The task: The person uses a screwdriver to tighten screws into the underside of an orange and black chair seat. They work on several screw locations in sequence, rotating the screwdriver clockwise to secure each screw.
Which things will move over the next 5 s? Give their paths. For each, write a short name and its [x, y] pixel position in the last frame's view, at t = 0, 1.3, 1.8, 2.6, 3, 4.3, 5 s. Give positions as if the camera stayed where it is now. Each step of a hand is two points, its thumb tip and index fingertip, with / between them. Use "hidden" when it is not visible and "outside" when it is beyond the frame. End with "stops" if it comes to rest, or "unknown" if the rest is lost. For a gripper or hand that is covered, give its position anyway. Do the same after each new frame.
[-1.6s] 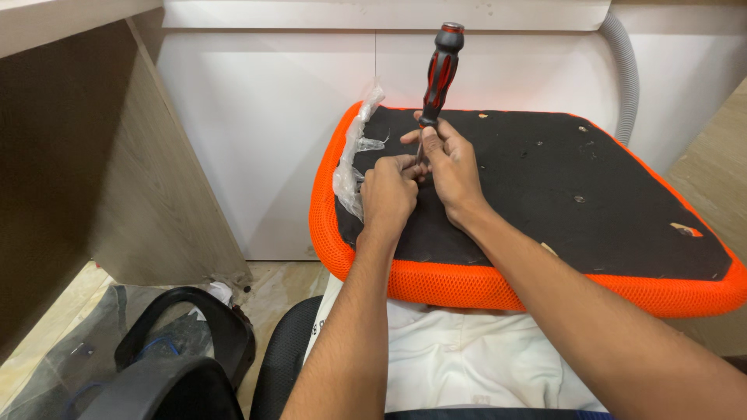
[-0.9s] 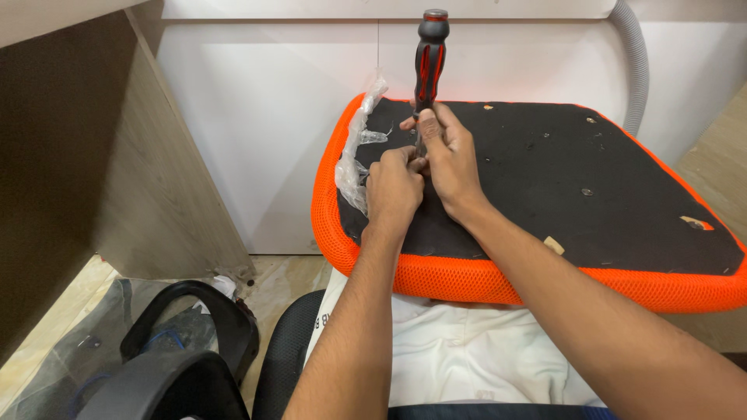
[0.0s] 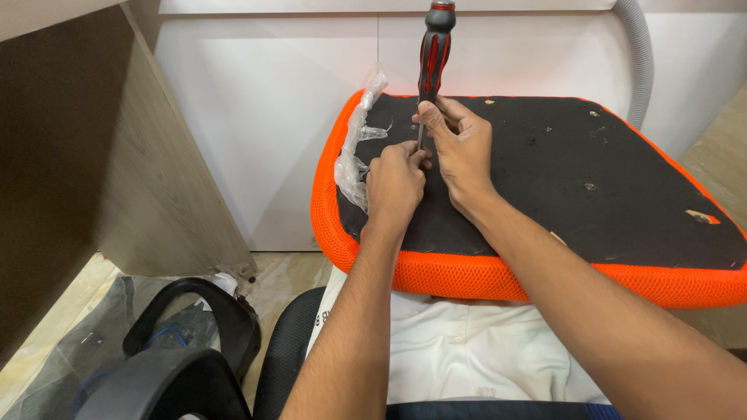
red and black screwdriver: [428, 86] [415, 87] [427, 83] [491, 91] [476, 121] [453, 90] [560, 93]
orange and black chair seat: [525, 192] [525, 192] [525, 192] [525, 192] [515, 192] [449, 197] [434, 197]
left hand: [420, 152]/[426, 156] [422, 153]/[419, 151] [420, 157]/[420, 146] [425, 167]/[420, 150] [370, 180]/[352, 139] [278, 183]/[249, 155] [523, 185]/[525, 186]
right hand: [422, 104]/[418, 97] [404, 106]/[406, 95] [419, 100]/[407, 96] [469, 97]/[462, 112] [470, 123]/[462, 144] [455, 93]/[443, 110] [551, 112]/[541, 106]

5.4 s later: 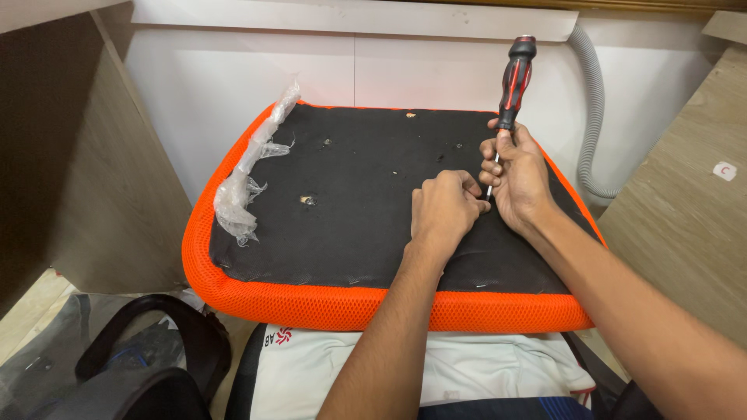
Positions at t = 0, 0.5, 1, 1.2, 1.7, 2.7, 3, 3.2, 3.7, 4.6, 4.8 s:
red and black screwdriver: [509, 111] [527, 119] [529, 107] [531, 105] [517, 98] [513, 96] [518, 98] [507, 100] [498, 104] [492, 107] [487, 107]
left hand: [486, 207]/[477, 201] [460, 195]/[474, 188] [470, 193]/[481, 189] [474, 191]/[484, 186] [492, 192]/[486, 183] [491, 189]/[492, 184] [489, 194]/[488, 189] [488, 188]/[491, 187] [491, 188]/[483, 184] [489, 196]/[479, 191] [488, 196]/[475, 199]
right hand: [504, 128]/[492, 126] [552, 114]/[510, 134] [544, 110]/[511, 126] [544, 108]/[512, 125] [513, 106]/[508, 98] [523, 81]/[501, 106] [509, 70]/[505, 115] [523, 70]/[494, 114] [511, 100]/[496, 113] [493, 114]/[485, 123] [495, 118]/[476, 127]

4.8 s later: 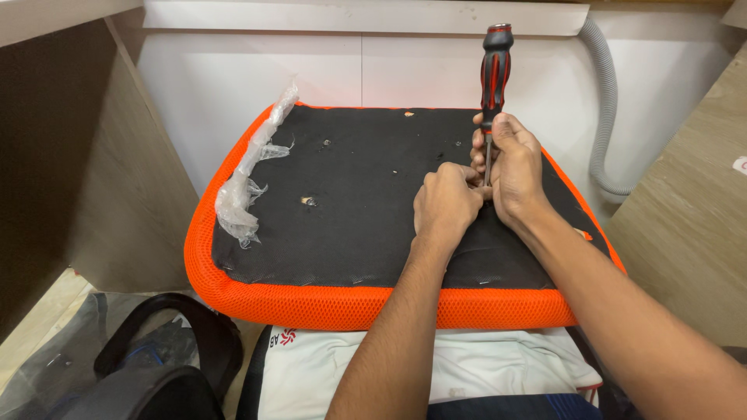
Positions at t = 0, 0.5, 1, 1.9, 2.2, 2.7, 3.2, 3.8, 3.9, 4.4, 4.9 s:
red and black screwdriver: [491, 103] [502, 101] [498, 101] [492, 102] [498, 100] [501, 99] [499, 102] [509, 107] [510, 108] [498, 105] [501, 103]
left hand: [493, 192]/[480, 195] [493, 192]/[478, 201] [493, 195]/[481, 191] [490, 195]/[476, 192] [489, 193]/[475, 192] [487, 198]/[474, 191] [485, 202]/[474, 195] [485, 201]/[471, 201] [484, 204]/[469, 203] [481, 204]/[473, 197] [487, 206]/[476, 199]
right hand: [500, 113]/[481, 123] [504, 113]/[493, 121] [502, 110]/[493, 120] [506, 110]/[484, 124] [498, 113]/[487, 121] [500, 111]/[481, 126] [500, 112]/[481, 126] [504, 118]/[491, 129] [507, 117]/[491, 128] [500, 120]/[483, 132] [515, 115]/[486, 127]

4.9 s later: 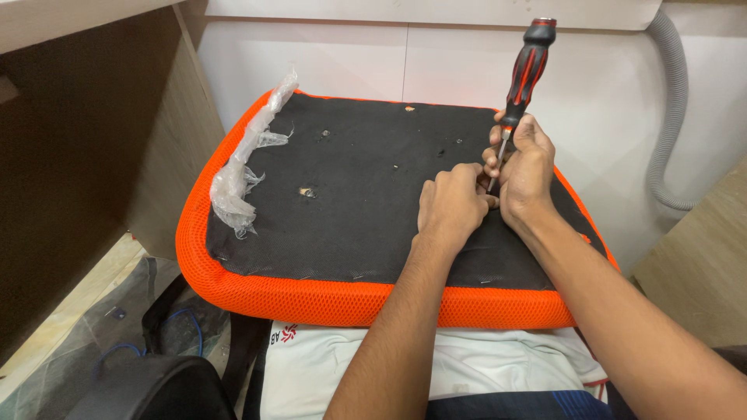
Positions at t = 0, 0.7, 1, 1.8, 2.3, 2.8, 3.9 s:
red and black screwdriver: [518, 98] [518, 102] [512, 100] [496, 100] [503, 99] [493, 99] [503, 101]
right hand: [531, 111]/[501, 122] [518, 111]/[502, 121] [517, 113]/[498, 121] [506, 112]/[485, 119] [494, 115]/[492, 114] [489, 115]/[474, 127] [512, 116]/[483, 123]

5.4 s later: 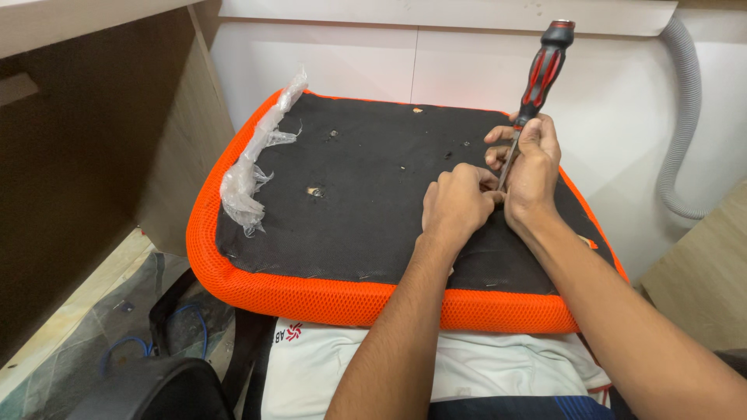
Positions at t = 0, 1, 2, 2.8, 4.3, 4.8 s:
red and black screwdriver: [531, 102] [510, 98] [467, 143] [483, 176] stops
left hand: [503, 198]/[495, 188] [508, 195]/[496, 188] [467, 171]/[456, 173] [465, 187]/[457, 193] [464, 185]/[456, 179] [461, 186]/[454, 178]
right hand: [537, 115]/[512, 120] [512, 110]/[506, 116] [480, 179]/[485, 174] [490, 201]/[501, 201] [491, 208]/[493, 196] [488, 204]/[491, 197]

